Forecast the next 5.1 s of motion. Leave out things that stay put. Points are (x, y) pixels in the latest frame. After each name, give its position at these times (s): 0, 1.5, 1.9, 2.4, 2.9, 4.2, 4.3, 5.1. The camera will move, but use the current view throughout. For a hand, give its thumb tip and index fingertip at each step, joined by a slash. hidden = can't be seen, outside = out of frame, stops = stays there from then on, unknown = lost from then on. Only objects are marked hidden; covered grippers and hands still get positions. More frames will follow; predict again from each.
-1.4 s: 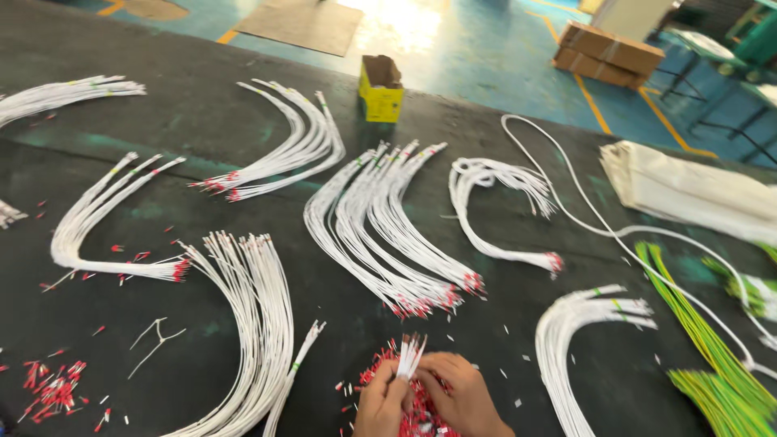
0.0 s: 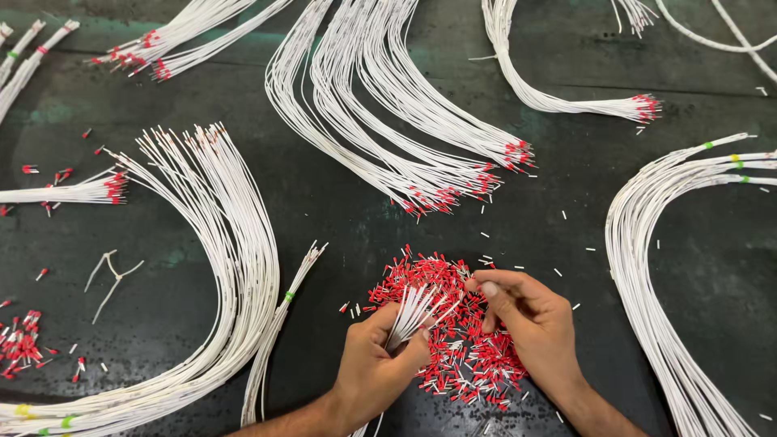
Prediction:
small bundle of white wires: (408, 319) (412, 308) (410, 308) (413, 310) (411, 303) (425, 314) stops
left hand: (426, 337)/(429, 330) (434, 316)/(438, 323) (433, 316)/(437, 321) (432, 318)/(439, 320) (420, 310)/(428, 299) (432, 332)/(435, 320) (432, 333)/(437, 320) (429, 337)/(435, 326)
right hand: (490, 290)/(477, 277) (494, 289)/(482, 285) (488, 299)/(479, 292) (480, 313)/(471, 304) (465, 327)/(467, 295) (509, 290)/(509, 268) (509, 294)/(503, 278) (496, 307)/(488, 298)

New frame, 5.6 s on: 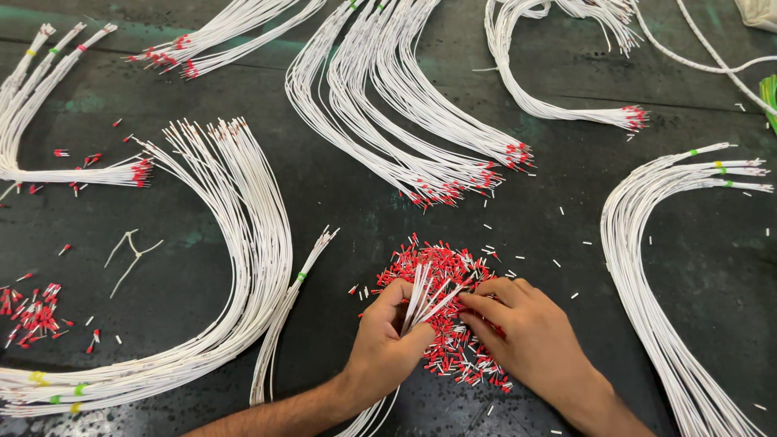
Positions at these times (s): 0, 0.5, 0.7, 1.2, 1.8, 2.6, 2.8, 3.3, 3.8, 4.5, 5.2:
small bundle of white wires: (419, 308) (418, 299) (419, 298) (428, 304) (433, 306) (432, 305) (427, 301) (439, 303) (430, 300) (437, 306) (436, 305)
left hand: (430, 329)/(432, 310) (430, 316)/(428, 303) (430, 308)/(430, 296) (439, 318)/(438, 312) (443, 322)/(441, 317) (443, 320)/(439, 316) (439, 317)/(437, 312) (433, 319)/(442, 325) (434, 321)/(441, 305) (444, 328)/(445, 320) (444, 324)/(441, 321)
right hand: (468, 322)/(469, 302) (481, 310)/(483, 293) (487, 306)/(490, 284) (499, 289)/(492, 275) (495, 297)/(491, 284) (481, 307)/(475, 297) (479, 308)/(487, 283) (464, 326)/(464, 310) (503, 296)/(506, 284) (508, 298)/(498, 288) (510, 298)/(501, 284)

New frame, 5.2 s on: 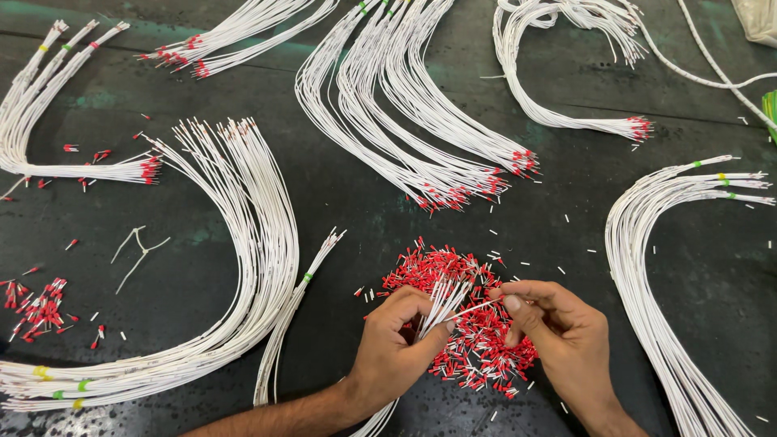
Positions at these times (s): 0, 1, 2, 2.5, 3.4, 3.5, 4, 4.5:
left hand: (447, 328)/(444, 326) (444, 323)/(441, 310) (446, 336)/(449, 320) (439, 341)/(438, 329) (445, 342)/(446, 327) stops

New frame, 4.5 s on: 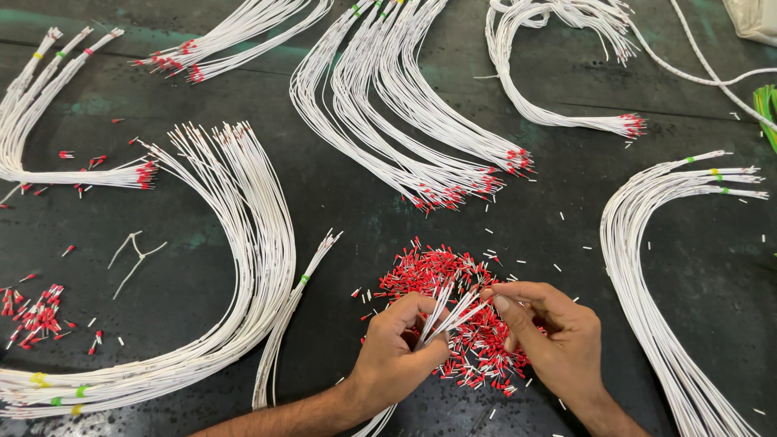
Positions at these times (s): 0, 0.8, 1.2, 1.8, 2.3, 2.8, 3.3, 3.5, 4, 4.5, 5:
small bundle of white wires: (439, 320) (437, 319) (430, 311) (437, 312) (436, 315) (437, 315) (437, 315) (434, 314) (428, 310) (438, 313) (439, 310)
right hand: (503, 306)/(497, 289) (500, 317)/(493, 309) (479, 337)/(491, 316) (481, 325)/(481, 302) (518, 294)/(507, 282) (516, 300)/(507, 286) (513, 307)/(504, 291) (495, 315)/(491, 311) (474, 327)/(473, 312) (502, 306)/(503, 282) (516, 303)/(503, 285)

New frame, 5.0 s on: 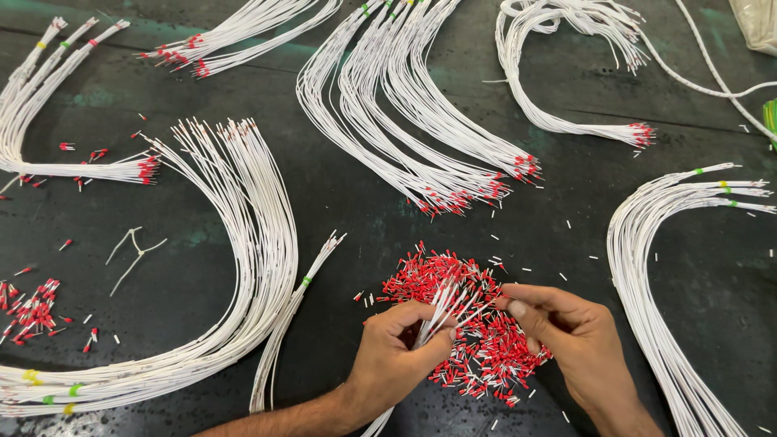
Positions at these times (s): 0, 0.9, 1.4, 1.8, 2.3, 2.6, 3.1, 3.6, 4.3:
right hand: (519, 310)/(505, 291) (516, 312)/(502, 294) (514, 312)/(501, 294) (502, 323)/(491, 314) (500, 330)/(492, 323) (474, 340)/(485, 334) (486, 341)/(485, 324) (494, 326)/(498, 305) (519, 294)/(515, 287)

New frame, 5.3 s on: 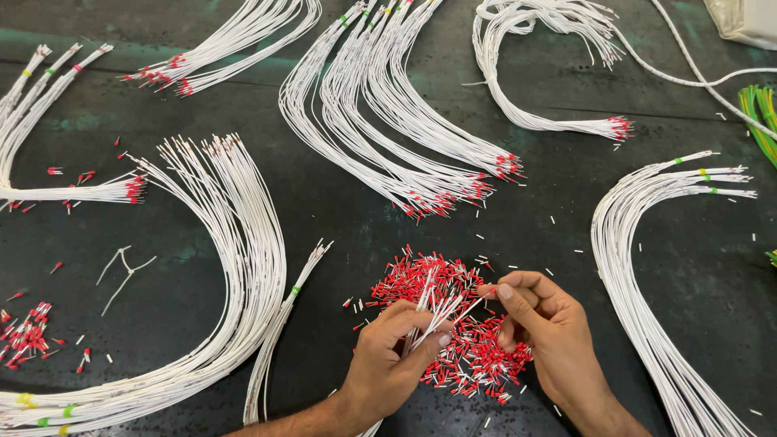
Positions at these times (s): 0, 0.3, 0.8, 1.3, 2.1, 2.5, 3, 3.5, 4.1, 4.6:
small bundle of white wires: (432, 317) (433, 317) (433, 316) (434, 317) (431, 311) (427, 309) (428, 311) (426, 308) (420, 303) (416, 303)
left hand: (445, 340)/(446, 327) (445, 340)/(447, 328) (445, 341)/(446, 329) (445, 340)/(447, 330) (440, 335)/(444, 324) (437, 330)/(440, 318) (441, 334)/(441, 318) (433, 326)/(437, 311) (426, 321)/(432, 310) (424, 318)/(429, 307)
right hand: (509, 290)/(501, 287) (507, 291)/(501, 287) (507, 290)/(499, 286) (506, 291)/(499, 284) (503, 289)/(497, 279) (489, 307)/(485, 293) (484, 314)/(480, 289) (489, 310)/(485, 297) (487, 325)/(472, 300) (495, 321)/(481, 302)

